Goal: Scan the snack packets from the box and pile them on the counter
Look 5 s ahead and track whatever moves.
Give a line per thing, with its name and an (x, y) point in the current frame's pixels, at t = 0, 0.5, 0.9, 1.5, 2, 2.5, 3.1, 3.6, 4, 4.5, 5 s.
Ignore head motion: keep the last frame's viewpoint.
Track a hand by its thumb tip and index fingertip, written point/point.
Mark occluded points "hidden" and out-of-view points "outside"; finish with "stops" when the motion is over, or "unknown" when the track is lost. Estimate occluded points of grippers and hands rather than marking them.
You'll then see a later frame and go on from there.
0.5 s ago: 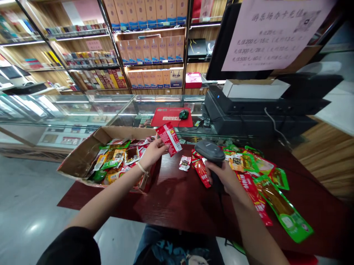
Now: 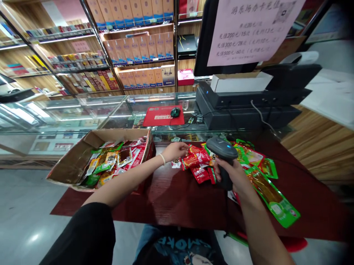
black handheld barcode scanner: (222, 153) (194, 151) (169, 150) (161, 150) (169, 149) (178, 150) (214, 155) (232, 165) (263, 166) (257, 163) (202, 150)
white snack packet with red lettering: (125, 156) (125, 156) (125, 156) (125, 156) (118, 157) (113, 139) (164, 140) (178, 139) (203, 142) (210, 163) (202, 162)
left hand: (187, 153)/(190, 150) (147, 138)/(149, 135) (121, 146)/(122, 144) (130, 159)/(120, 159) (118, 156)/(117, 155) (117, 144)/(116, 140) (169, 143)/(165, 138) (185, 144)/(180, 139) (201, 150)/(202, 145) (198, 154)/(202, 150) (150, 143)/(151, 138)
right hand: (214, 159)/(218, 164) (187, 157)/(193, 165) (162, 157)/(170, 164) (155, 157)/(162, 160) (163, 156)/(170, 161) (172, 155)/(179, 164) (206, 161)/(210, 166) (223, 171)/(226, 174) (253, 169)/(254, 177) (247, 167)/(249, 177) (194, 156)/(198, 164)

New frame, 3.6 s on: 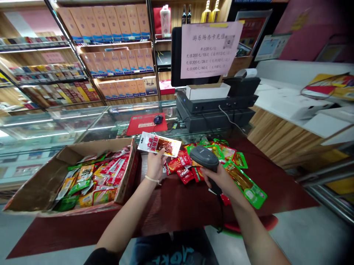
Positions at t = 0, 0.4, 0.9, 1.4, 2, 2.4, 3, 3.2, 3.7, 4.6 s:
black handheld barcode scanner: (206, 161) (229, 158) (224, 157) (180, 151) (138, 153) (137, 154) (151, 153) (161, 153) (183, 159) (207, 160)
white snack packet with red lettering: (159, 144) (183, 144) (191, 163) (184, 164) stops
small yellow snack packet: hidden hidden hidden hidden (84, 175) (87, 184) (99, 151) (118, 146) (147, 142) (171, 161)
left hand: (166, 148)/(161, 144) (182, 152)/(182, 147) (180, 156)/(183, 152) (131, 150)/(132, 145) (83, 166)/(81, 165) (93, 174)/(93, 169) (95, 153)/(98, 151) (113, 148)/(116, 146) (143, 147)/(143, 145) (170, 156)/(171, 153)
right hand: (200, 167)/(203, 170) (222, 162)/(224, 169) (218, 160)/(220, 169) (173, 157)/(178, 164) (133, 160)/(140, 166) (131, 161)/(139, 167) (144, 159)/(151, 165) (155, 160)/(161, 167) (176, 168)/(181, 172) (200, 166)/(203, 170)

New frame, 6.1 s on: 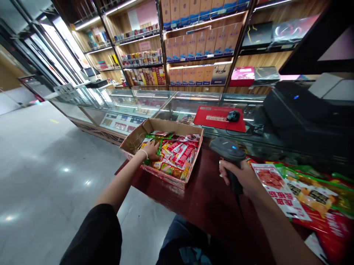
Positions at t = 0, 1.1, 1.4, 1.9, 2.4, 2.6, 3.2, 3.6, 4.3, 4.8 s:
black handheld barcode scanner: (228, 155) (292, 199) (331, 223) (328, 201) (317, 189) (316, 189) (304, 187) outside hidden outside
green snack packet with clear window: (154, 149) (208, 150) (241, 163) (241, 156) (238, 160) (233, 156) (237, 158) (272, 174) outside outside
left hand: (160, 160)/(160, 144) (186, 145)/(191, 141) (219, 165)/(224, 158) (226, 162)/(234, 158) (233, 170)/(226, 155) (232, 168)/(226, 158) (231, 168)/(226, 160) (258, 178)/(254, 168) outside (313, 187)/(320, 179)
right hand: (220, 160)/(226, 169) (277, 201)/(276, 209) (311, 221)/(308, 231) (314, 200)/(310, 208) (304, 189)/(303, 201) (300, 189)/(299, 201) (291, 192)/(292, 200) outside unknown

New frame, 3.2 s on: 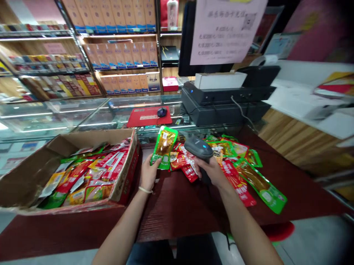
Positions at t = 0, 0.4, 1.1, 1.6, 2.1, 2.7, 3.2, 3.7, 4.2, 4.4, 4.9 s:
black handheld barcode scanner: (200, 151) (263, 158) (349, 187) (261, 164) (159, 146) (118, 135) (125, 130) (134, 126) (142, 128) (146, 127) (221, 127)
green snack packet with clear window: (164, 147) (186, 150) (248, 156) (232, 163) stops
white snack packet with red lettering: hidden hidden hidden hidden hidden hidden (95, 151) (78, 126) (84, 116) (86, 117) (148, 121)
left hand: (162, 158)/(158, 153) (179, 158)/(177, 151) (242, 167)/(241, 159) (199, 148)/(201, 141) (95, 138)/(99, 133) (86, 152)/(87, 148) (90, 152)/(92, 150) (73, 126)/(73, 124) (88, 118)/(86, 120) (92, 119)/(88, 118) (153, 128)/(151, 123)
right hand: (194, 158)/(198, 164) (252, 160)/(251, 167) (327, 186)/(326, 198) (248, 168)/(249, 174) (149, 152)/(158, 158) (109, 141)/(119, 149) (115, 136)/(123, 140) (124, 131)/(132, 136) (132, 136)/(141, 141) (136, 136)/(144, 142) (212, 131)/(213, 135)

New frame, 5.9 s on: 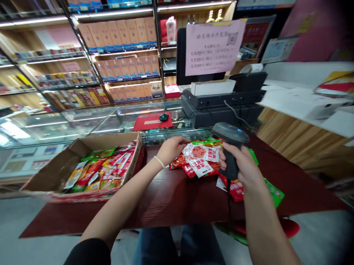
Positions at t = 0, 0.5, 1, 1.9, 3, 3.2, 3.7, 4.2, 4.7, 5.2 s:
black handheld barcode scanner: (230, 141) (155, 128) (123, 136) (137, 128) (201, 141) (199, 144) (197, 144) (185, 153) (200, 142) (211, 139)
green snack packet with clear window: hidden hidden (104, 154) (102, 149) (164, 154) (160, 159) (167, 152) (161, 151) (157, 146) (182, 151)
left hand: (185, 146)/(188, 143) (118, 138)/(119, 136) (97, 156)/(97, 152) (105, 153)/(105, 151) (151, 147)/(165, 144) (156, 150)/(164, 148) (164, 153)/(166, 151) (158, 152)/(160, 151) (156, 150)/(156, 148) (174, 154)/(176, 151)
right hand: (222, 144)/(223, 148) (147, 134)/(154, 138) (116, 140)/(123, 146) (131, 133)/(134, 136) (196, 143)/(199, 150) (194, 146)/(197, 155) (192, 145)/(195, 153) (181, 159)/(185, 160) (195, 145)/(198, 152) (206, 141)/(208, 150)

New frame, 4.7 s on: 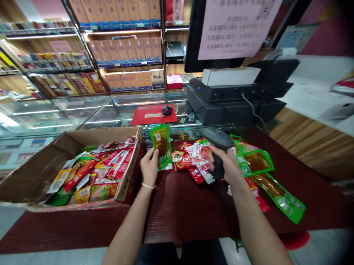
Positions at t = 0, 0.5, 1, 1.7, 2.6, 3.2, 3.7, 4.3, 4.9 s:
black handheld barcode scanner: (218, 144) (234, 141) (198, 142) (154, 144) (194, 136) (211, 146) (208, 146) (205, 147) (212, 147)
green snack packet with clear window: (161, 146) (193, 154) (186, 156) stops
red snack packet: hidden hidden hidden (120, 162) (118, 132) (166, 153) (165, 152) (162, 151) (173, 156)
left hand: (159, 151)/(159, 147) (181, 157)/(183, 152) (140, 146)/(144, 138) (123, 163)/(119, 161) (116, 129)/(126, 128) (165, 153)/(166, 148) (163, 155)/(162, 152) (159, 154)/(160, 148) (174, 161)/(174, 154)
right hand: (211, 148)/(214, 157) (227, 144)/(228, 155) (189, 149)/(193, 156) (145, 151)/(155, 157) (186, 141)/(190, 148) (206, 147)/(207, 153) unknown

